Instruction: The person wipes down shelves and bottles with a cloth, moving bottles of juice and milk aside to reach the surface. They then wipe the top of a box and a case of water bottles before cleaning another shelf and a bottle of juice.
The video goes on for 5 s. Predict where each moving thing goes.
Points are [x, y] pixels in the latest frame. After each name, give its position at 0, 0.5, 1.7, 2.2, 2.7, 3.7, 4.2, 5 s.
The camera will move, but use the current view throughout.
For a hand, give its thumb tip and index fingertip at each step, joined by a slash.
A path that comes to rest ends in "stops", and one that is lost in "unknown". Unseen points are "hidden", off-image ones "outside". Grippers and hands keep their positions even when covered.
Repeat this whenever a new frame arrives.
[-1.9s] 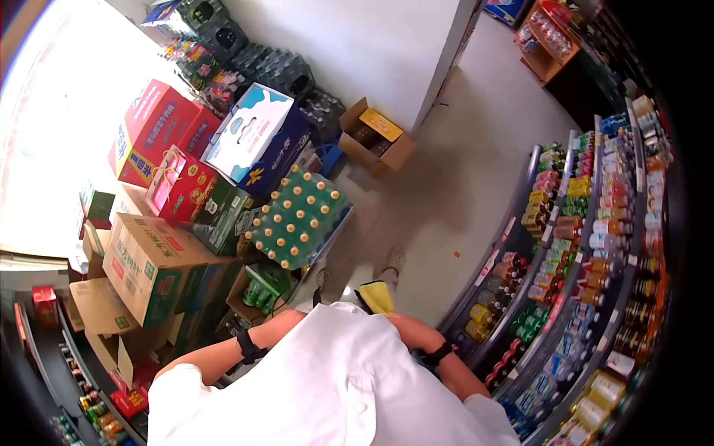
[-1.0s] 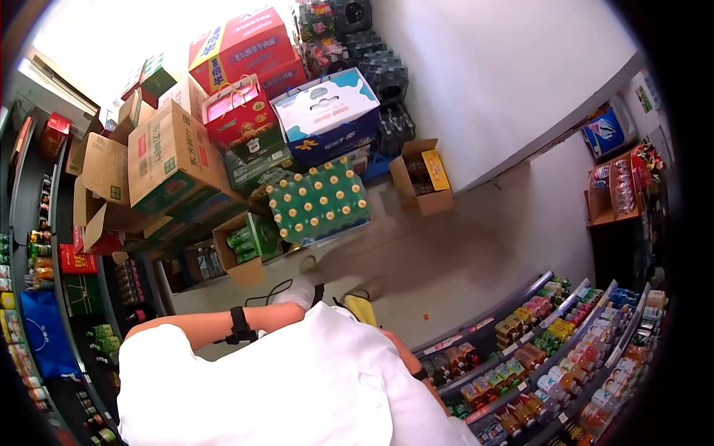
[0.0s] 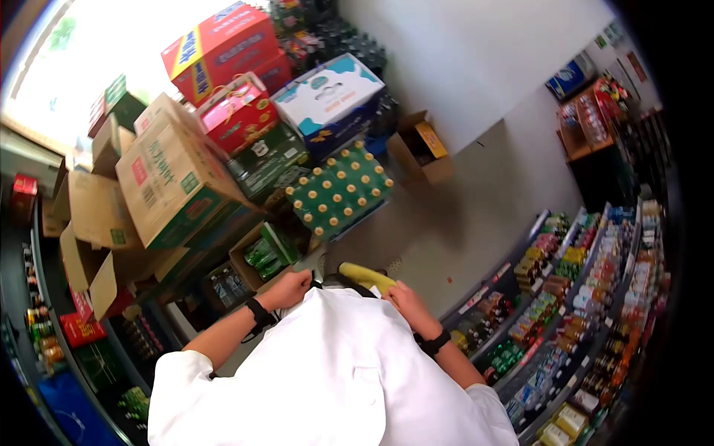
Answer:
yellow cloth with black trim: [366, 277] [450, 285] [541, 152] [559, 142] [554, 104] [563, 65] [577, 65] [555, 116]
left hand: [308, 284]/[301, 283] [358, 280]/[347, 279] [508, 158]/[514, 150] [549, 141]/[545, 136] [547, 114]/[540, 113] [563, 89]/[560, 83] [573, 82]/[569, 72] [562, 124]/[557, 126]
right hand: [384, 298]/[385, 296] [430, 300]/[433, 300] [540, 169]/[540, 158] [570, 149]/[572, 140] [565, 102]/[567, 97] [572, 62]/[568, 49] [583, 72]/[584, 57] [544, 106]/[541, 87]

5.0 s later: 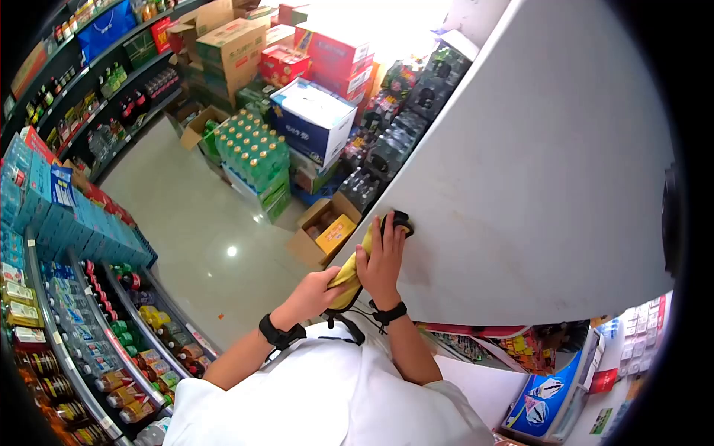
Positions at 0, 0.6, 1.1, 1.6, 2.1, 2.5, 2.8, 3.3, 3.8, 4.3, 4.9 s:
yellow cloth with black trim: [355, 265] [236, 212] [231, 168] [253, 110] [310, 93] [320, 99] [320, 94] [330, 101] [312, 101] [306, 105] [299, 108]
left hand: [348, 282]/[343, 277] [223, 221]/[222, 218] [195, 185]/[195, 182] [231, 104]/[235, 99] [291, 82]/[293, 76] [312, 104]/[320, 97] [312, 99]/[320, 93] [325, 108]/[332, 100] [304, 108]/[312, 100] [295, 112]/[301, 101] [291, 116]/[295, 109]
right hand: [360, 243]/[377, 216] [261, 196]/[262, 191] [266, 141]/[268, 145] [280, 104]/[286, 104] [335, 100]/[342, 100] [315, 108]/[326, 101] [314, 102]/[326, 93] [326, 108]/[338, 102] [303, 109]/[317, 103] [300, 116]/[311, 109] [288, 116]/[301, 110]

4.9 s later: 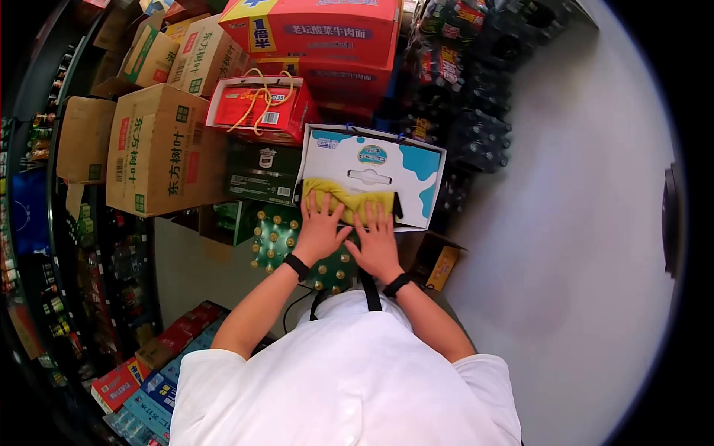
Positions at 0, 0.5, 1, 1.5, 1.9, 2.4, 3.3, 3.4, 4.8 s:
yellow cloth with black trim: [350, 201] [385, 204] [396, 157] [349, 150] [341, 188] [387, 213] [271, 322] [273, 316] [288, 241]
left hand: [348, 226]/[343, 201] [385, 234]/[387, 209] [394, 173]/[395, 151] [331, 166]/[343, 143] [323, 213]/[332, 192] [367, 235]/[376, 219] [251, 324]/[254, 315] [249, 317]/[254, 309] [274, 253]/[280, 236]
right hand: [349, 238]/[359, 209] [389, 233]/[402, 207] [398, 172]/[411, 152] [341, 178]/[353, 150] [346, 223]/[346, 195] [390, 233]/[387, 212] [289, 323]/[287, 312] [294, 316]/[291, 306] [294, 257]/[300, 237]

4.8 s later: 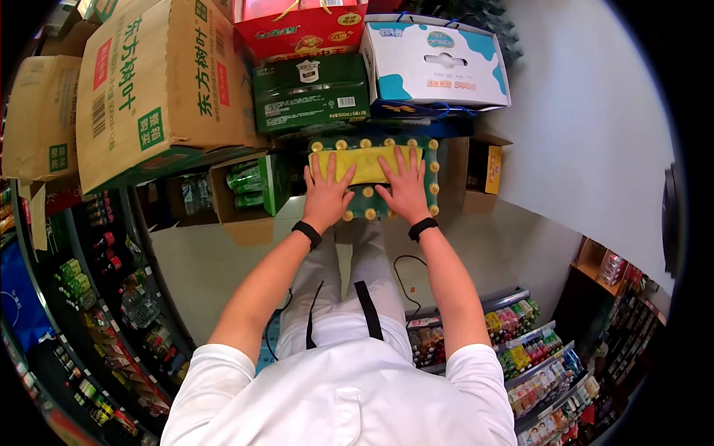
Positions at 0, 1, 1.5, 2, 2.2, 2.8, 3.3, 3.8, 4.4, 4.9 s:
yellow cloth with black trim: [365, 165] [394, 211] [411, 159] [405, 160] [397, 192] [387, 274] [429, 300] [464, 320] [477, 340] [459, 341]
left hand: [350, 189]/[353, 162] [382, 236]/[389, 213] [419, 182]/[418, 154] [389, 173]/[396, 153] [379, 202]/[383, 192] [379, 279]/[375, 269] [425, 287]/[426, 280] [477, 312]/[478, 306] [492, 333]/[493, 330] [472, 342]/[470, 342]
right hand: [378, 183]/[381, 154] [409, 226]/[415, 203] [426, 169]/[436, 146] [409, 182]/[419, 153] [401, 219]/[409, 186] [418, 277]/[417, 263] [439, 312]/[438, 304] [456, 331]/[460, 324] [458, 352]/[459, 350] [439, 343]/[438, 342]

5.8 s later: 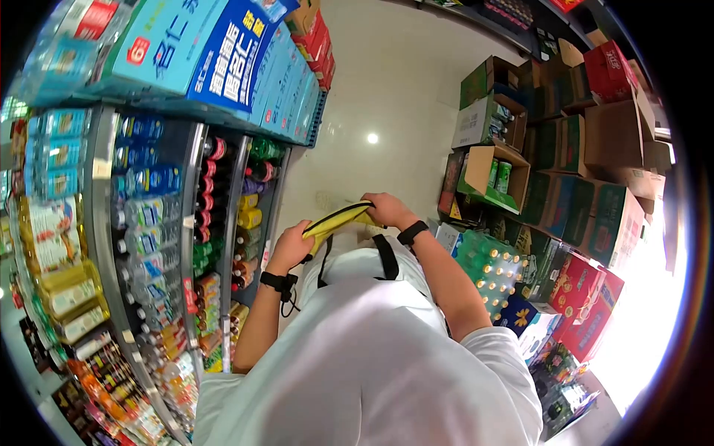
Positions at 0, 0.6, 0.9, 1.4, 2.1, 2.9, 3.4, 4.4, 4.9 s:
yellow cloth with black trim: [337, 220] [272, 57] [237, 43] [243, 54] [237, 67] [265, 38] [244, 43] [272, 18] [248, 35]
left hand: [311, 235]/[310, 224] [250, 86]/[245, 78] [231, 76]/[219, 73] [240, 77]/[237, 85] [220, 85]/[230, 94] [245, 45]/[248, 54] [244, 52]/[252, 69] [266, 20]/[276, 30] [246, 45]/[253, 55]
right hand: [367, 208]/[363, 201] [301, 34]/[306, 27] [244, 14]/[244, 11] [247, 29]/[254, 31] [229, 46]/[245, 46] [263, 18]/[274, 17] [239, 20]/[241, 25] [268, 2]/[274, 5] [249, 10]/[261, 14]

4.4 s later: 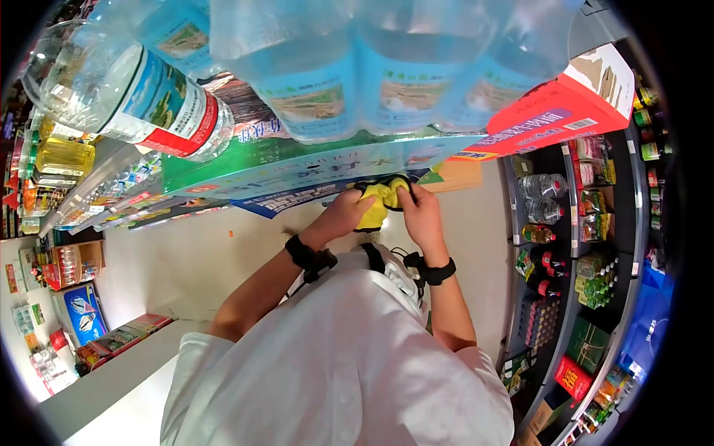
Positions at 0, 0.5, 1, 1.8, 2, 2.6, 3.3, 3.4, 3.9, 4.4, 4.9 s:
yellow cloth with black trim: [379, 200] [332, 211] [376, 234] [419, 209] [411, 208] [467, 194] [422, 218] [415, 222] [437, 208] [475, 202] [407, 246]
left hand: [374, 196]/[369, 206] [320, 213]/[318, 216] [367, 233]/[365, 236] [389, 240]/[387, 233] [386, 238]/[380, 231] [457, 198]/[449, 197] [417, 234]/[411, 239] [413, 241]/[406, 244] [451, 235]/[441, 238] [483, 239]/[472, 239] [396, 263]/[394, 260]
right hand: [400, 187]/[401, 190] [358, 204]/[365, 209] [413, 240]/[413, 239] [462, 175]/[460, 160] [441, 187]/[444, 170] [492, 179]/[498, 166] [421, 205]/[433, 170] [416, 207]/[421, 170] [439, 206]/[431, 177] [480, 210]/[480, 181] [413, 236]/[420, 211]

